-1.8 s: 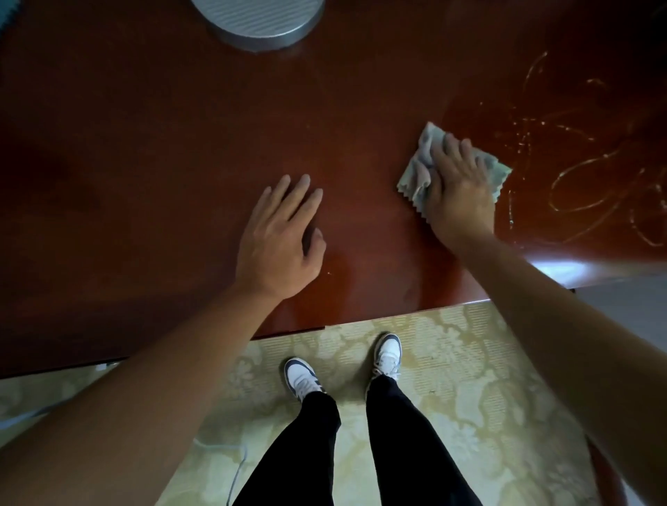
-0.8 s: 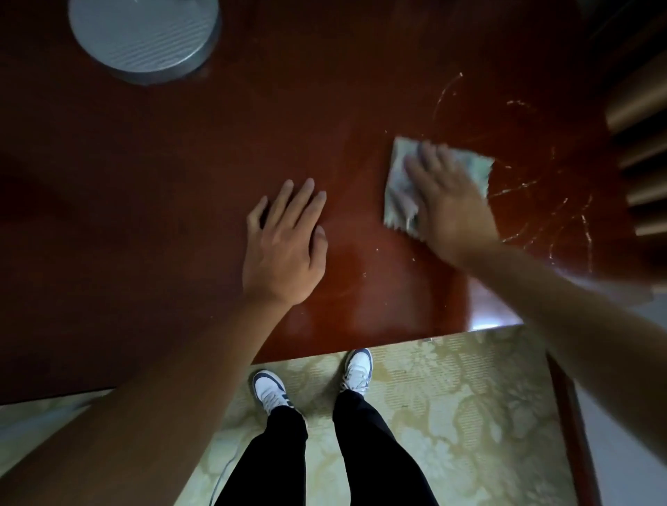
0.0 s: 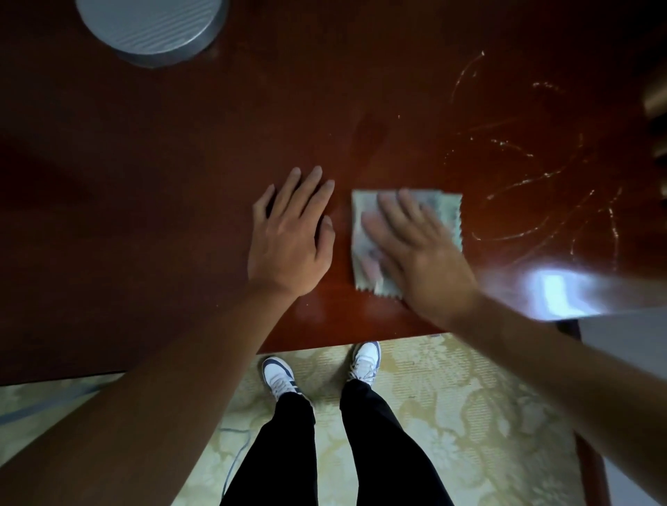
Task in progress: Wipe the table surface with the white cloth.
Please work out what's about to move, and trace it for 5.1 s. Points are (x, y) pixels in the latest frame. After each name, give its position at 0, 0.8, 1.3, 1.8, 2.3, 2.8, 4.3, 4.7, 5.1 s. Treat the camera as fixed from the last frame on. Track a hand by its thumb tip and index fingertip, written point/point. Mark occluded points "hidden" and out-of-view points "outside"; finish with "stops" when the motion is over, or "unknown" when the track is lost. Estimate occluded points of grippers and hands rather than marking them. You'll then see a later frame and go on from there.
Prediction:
white cloth with zigzag edges: (405, 243) (417, 170) (392, 204) (375, 188) (357, 167) (363, 165) (232, 286) (237, 230) (249, 227)
left hand: (322, 214)/(323, 178) (322, 214)/(325, 178) (322, 213)/(322, 179) (322, 214)/(322, 183) (317, 215)/(318, 197) (311, 218)/(317, 191) (156, 238)/(148, 203) stops
right hand: (378, 245)/(373, 208) (388, 170)/(387, 133) (375, 207)/(362, 179) (356, 195)/(342, 168) (333, 171)/(325, 146) (336, 168)/(332, 137) (210, 296)/(197, 257) (219, 235)/(213, 197) (221, 229)/(226, 194)

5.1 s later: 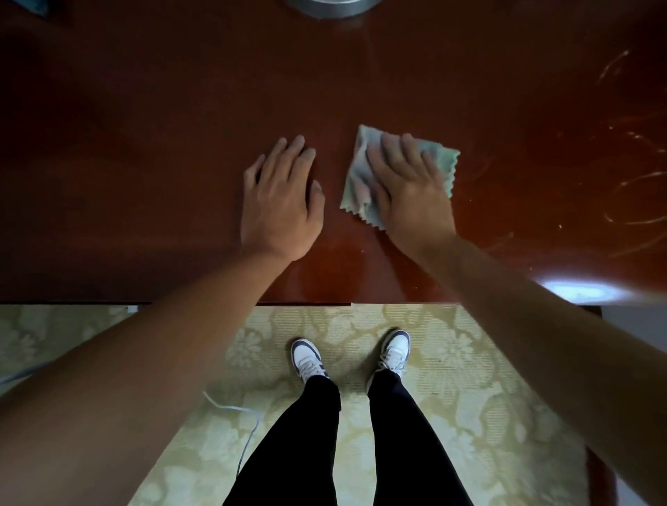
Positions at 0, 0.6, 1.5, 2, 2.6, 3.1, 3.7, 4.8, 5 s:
white cloth with zigzag edges: (399, 182) (418, 248) (587, 167) (596, 172) (583, 232) (579, 227) (516, 191) (387, 180) (330, 183)
left hand: (312, 180)/(306, 149) (359, 179)/(359, 150) (481, 197)/(481, 170) (481, 197)/(481, 170) (481, 196)/(480, 169) (482, 197)/(480, 170) (474, 204)/(469, 164) (264, 191)/(264, 161) (204, 196)/(201, 166)
right hand: (375, 179)/(378, 148) (394, 248)/(391, 216) (570, 158)/(574, 131) (578, 165)/(585, 136) (555, 230)/(561, 193) (550, 231)/(552, 192) (497, 202)/(482, 166) (362, 180)/(357, 151) (313, 191)/(297, 154)

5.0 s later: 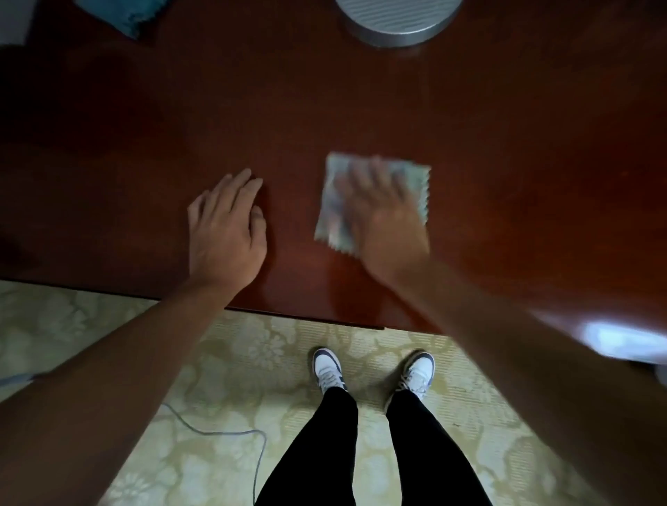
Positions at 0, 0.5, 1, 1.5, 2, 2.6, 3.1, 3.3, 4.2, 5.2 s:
white cloth with zigzag edges: (373, 206) (329, 198) (325, 218) (428, 124) (401, 183) (491, 267) outside outside outside outside
left hand: (255, 209)/(254, 180) (251, 215)/(251, 182) (259, 218)/(259, 184) (337, 196)/(335, 161) (334, 192)/(334, 158) (455, 191)/(475, 163) (663, 230)/outside outside outside outside
right hand: (356, 212)/(344, 176) (302, 201)/(302, 170) (298, 216)/(299, 186) (400, 112)/(412, 95) (379, 182)/(381, 151) (471, 260)/(474, 228) outside outside outside outside

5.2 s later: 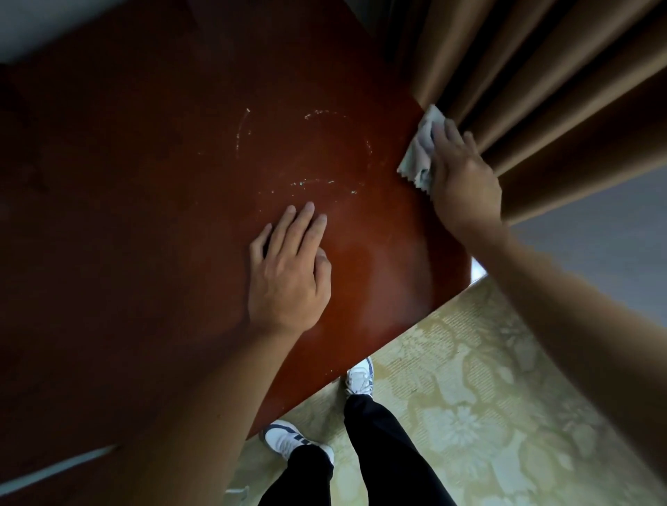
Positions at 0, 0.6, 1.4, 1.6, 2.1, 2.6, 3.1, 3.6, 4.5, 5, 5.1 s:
white cloth with zigzag edges: (436, 154) (411, 219) (398, 221) (376, 114) (360, 120) (324, 124) (283, 152) (270, 158) (291, 144) (293, 124) (298, 81)
left hand: (316, 247)/(316, 214) (315, 248)/(316, 214) (315, 246)/(313, 213) (315, 245)/(313, 213) (266, 241)/(266, 208) (185, 219)/(167, 194) stops
right hand: (439, 152)/(437, 126) (385, 226)/(383, 192) (376, 225)/(364, 201) (352, 117)/(349, 92) (337, 128)/(334, 102) (301, 134)/(293, 112) (268, 169)/(248, 146) (254, 173)/(238, 147) (267, 156)/(264, 130) (266, 135)/(265, 111) (270, 83)/(277, 66)

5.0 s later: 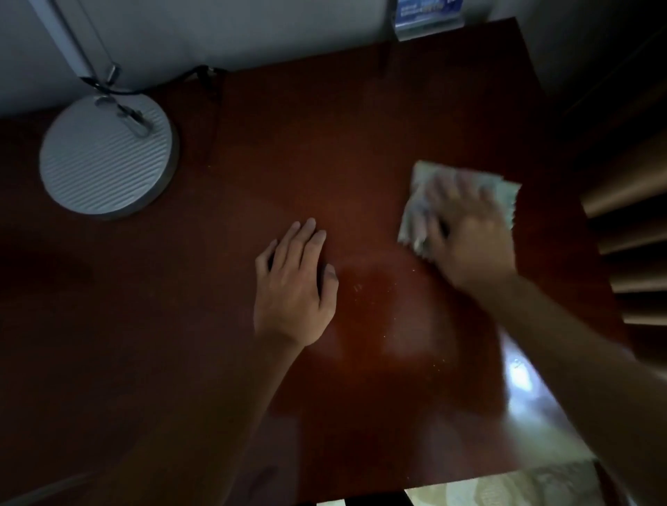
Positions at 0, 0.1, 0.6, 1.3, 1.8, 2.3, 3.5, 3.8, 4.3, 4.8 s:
white cloth with zigzag edges: (459, 213) (478, 174) (461, 159) (407, 256) (244, 243) (251, 217) (604, 405) (529, 396) (489, 391) (384, 314)
left hand: (325, 263)/(316, 233) (324, 263)/(316, 233) (324, 264)/(316, 235) (323, 266)/(319, 236) (207, 284)/(205, 254) (206, 287)/(202, 254) (419, 371)/(425, 335) (415, 366)/(422, 329) (417, 369)/(426, 332) (326, 301)/(342, 266)
right hand: (430, 215)/(433, 188) (453, 167)/(460, 150) (432, 162)/(438, 138) (383, 265)/(380, 232) (225, 260)/(213, 230) (224, 232)/(226, 205) (576, 392)/(605, 369) (493, 394)/(516, 353) (461, 382)/(473, 345) (357, 318)/(359, 273)

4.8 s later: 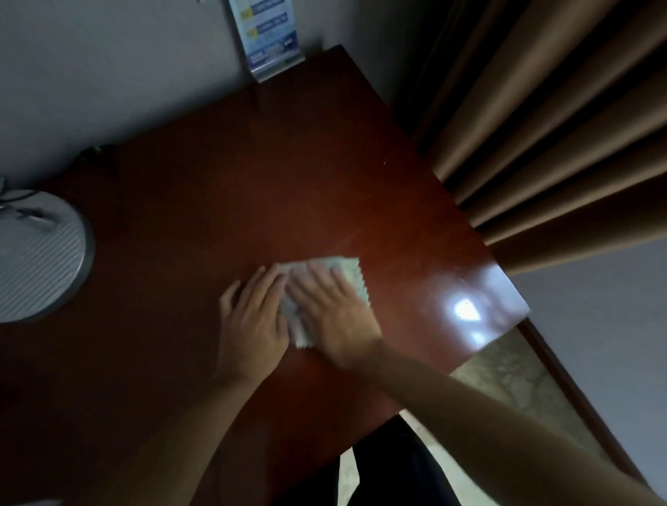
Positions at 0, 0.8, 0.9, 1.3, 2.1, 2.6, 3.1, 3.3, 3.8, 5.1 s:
white cloth with zigzag edges: (324, 300) (365, 232) (370, 211) (383, 207) (418, 249) (443, 294) (292, 285) (309, 352) (219, 411) outside
left hand: (274, 308)/(278, 277) (328, 239)/(313, 211) (329, 234)/(313, 211) (334, 230)/(314, 211) (332, 230)/(315, 210) (377, 291)/(371, 262) (271, 352)/(252, 326) (246, 408)/(221, 386) outside/(121, 501) outside
right hand: (304, 313)/(293, 277) (348, 254)/(337, 220) (356, 224)/(347, 190) (363, 223)/(356, 194) (396, 264)/(396, 232) (416, 303)/(413, 279) (286, 321)/(261, 283) (319, 389)/(279, 364) (217, 464)/(192, 421) outside

